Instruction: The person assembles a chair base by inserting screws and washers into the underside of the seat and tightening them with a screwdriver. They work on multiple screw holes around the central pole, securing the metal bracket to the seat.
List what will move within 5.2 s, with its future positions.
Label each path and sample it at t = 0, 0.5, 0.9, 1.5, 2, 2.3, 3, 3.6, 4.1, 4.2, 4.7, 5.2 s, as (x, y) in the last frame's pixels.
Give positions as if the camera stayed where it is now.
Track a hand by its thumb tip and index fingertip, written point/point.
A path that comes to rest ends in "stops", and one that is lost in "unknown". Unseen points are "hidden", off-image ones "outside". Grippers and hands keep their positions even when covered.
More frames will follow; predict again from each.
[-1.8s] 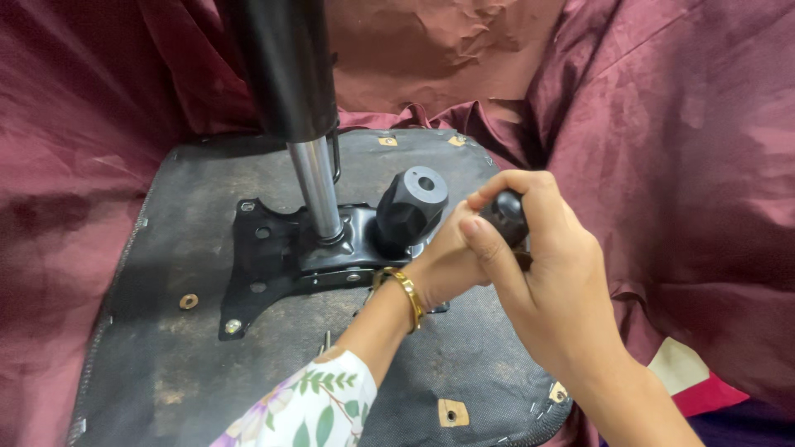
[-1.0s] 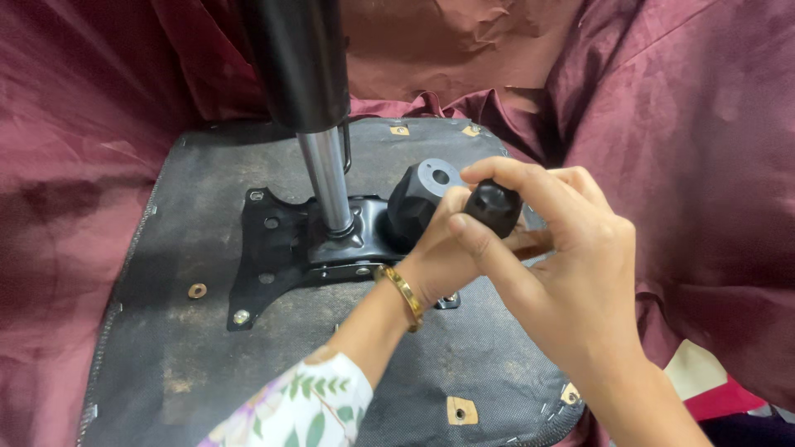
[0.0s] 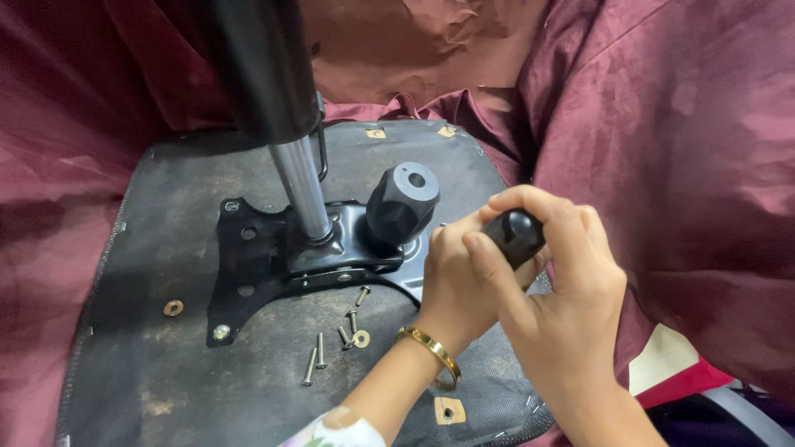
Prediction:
black-handled screwdriver: (511, 242) (512, 245) (529, 257) (502, 251) (493, 250) (511, 249) (492, 240) (502, 243) (486, 239) (493, 237) (501, 251) (497, 251)
left hand: (553, 251)/(519, 233) (555, 266)/(538, 253) (545, 289)/(544, 274) (531, 270)/(499, 232) (532, 257)/(502, 264) (522, 288)/(528, 250) (526, 266)/(495, 253) (512, 281)/(511, 255) (511, 281)/(498, 226) (521, 281)/(502, 216) (537, 272)/(517, 244) (536, 269)/(512, 250)
right hand: (471, 236)/(504, 203) (463, 238)/(498, 203) (484, 239)/(513, 224) (461, 254)/(493, 216) (449, 251)/(478, 214) (463, 243)/(496, 211) (459, 229)/(475, 177) (459, 231)/(491, 207) (490, 239)/(495, 184) (497, 231)/(505, 180) (471, 255)/(498, 208) (464, 254)/(494, 206)

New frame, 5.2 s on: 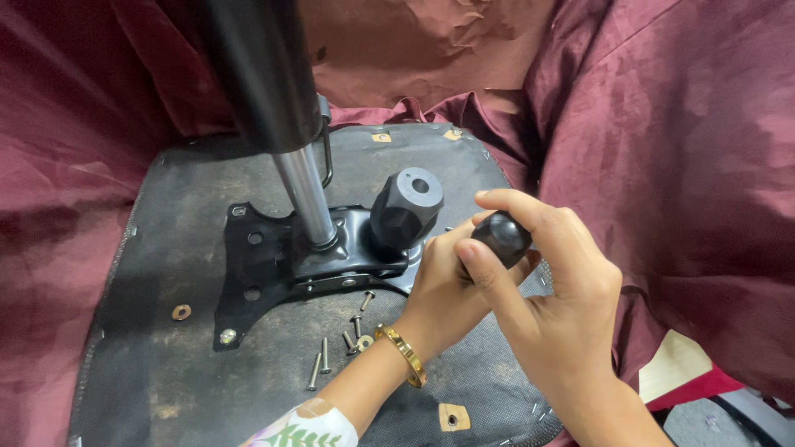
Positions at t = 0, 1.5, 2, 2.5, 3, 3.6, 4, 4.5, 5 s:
black-handled screwdriver: (497, 243) (496, 222) (513, 229) (495, 261) (485, 232) (487, 216) (490, 215) (474, 222) (479, 230)
left hand: (537, 261)/(514, 242) (505, 267)/(493, 267) (526, 269)/(529, 244) (515, 277)/(510, 253) (512, 249)/(506, 241) (533, 227)/(529, 207) (519, 236)/(512, 245) (484, 276)/(483, 263) (522, 244)/(493, 227)
right hand: (463, 247)/(492, 197) (464, 221)/(499, 181) (480, 222)/(512, 190) (457, 266)/(483, 229) (492, 246)/(489, 171) (456, 222)/(495, 177) (447, 210)/(504, 178) (446, 235)/(454, 198) (447, 243)/(465, 192)

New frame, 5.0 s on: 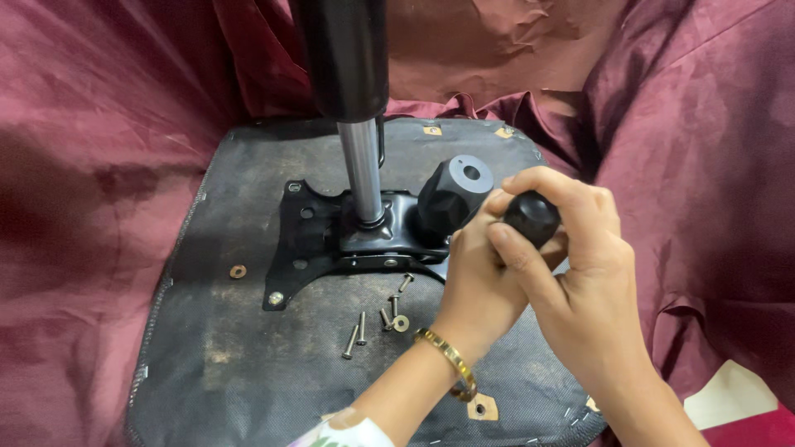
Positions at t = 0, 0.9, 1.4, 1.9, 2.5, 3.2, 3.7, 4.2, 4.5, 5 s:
black-handled screwdriver: (528, 222) (581, 225) (548, 208) (535, 195) (580, 210) (543, 198) (548, 200) (518, 241) (515, 223) (528, 208)
left hand: (570, 241)/(541, 224) (576, 270)/(601, 230) (581, 220)/(543, 182) (564, 208)/(558, 210) (573, 244)/(555, 235) (572, 229)/(549, 188) (577, 226)/(566, 215) (565, 226)/(514, 203) (562, 222)/(543, 215) (569, 238)/(546, 203)
right hand: (497, 229)/(519, 182) (541, 198)/(573, 185) (509, 211)/(522, 179) (497, 190)/(518, 173) (544, 186)/(564, 175) (529, 202)/(580, 158) (487, 177)/(491, 174) (494, 124)/(475, 167) (491, 122)/(471, 161) (478, 133)/(463, 167)

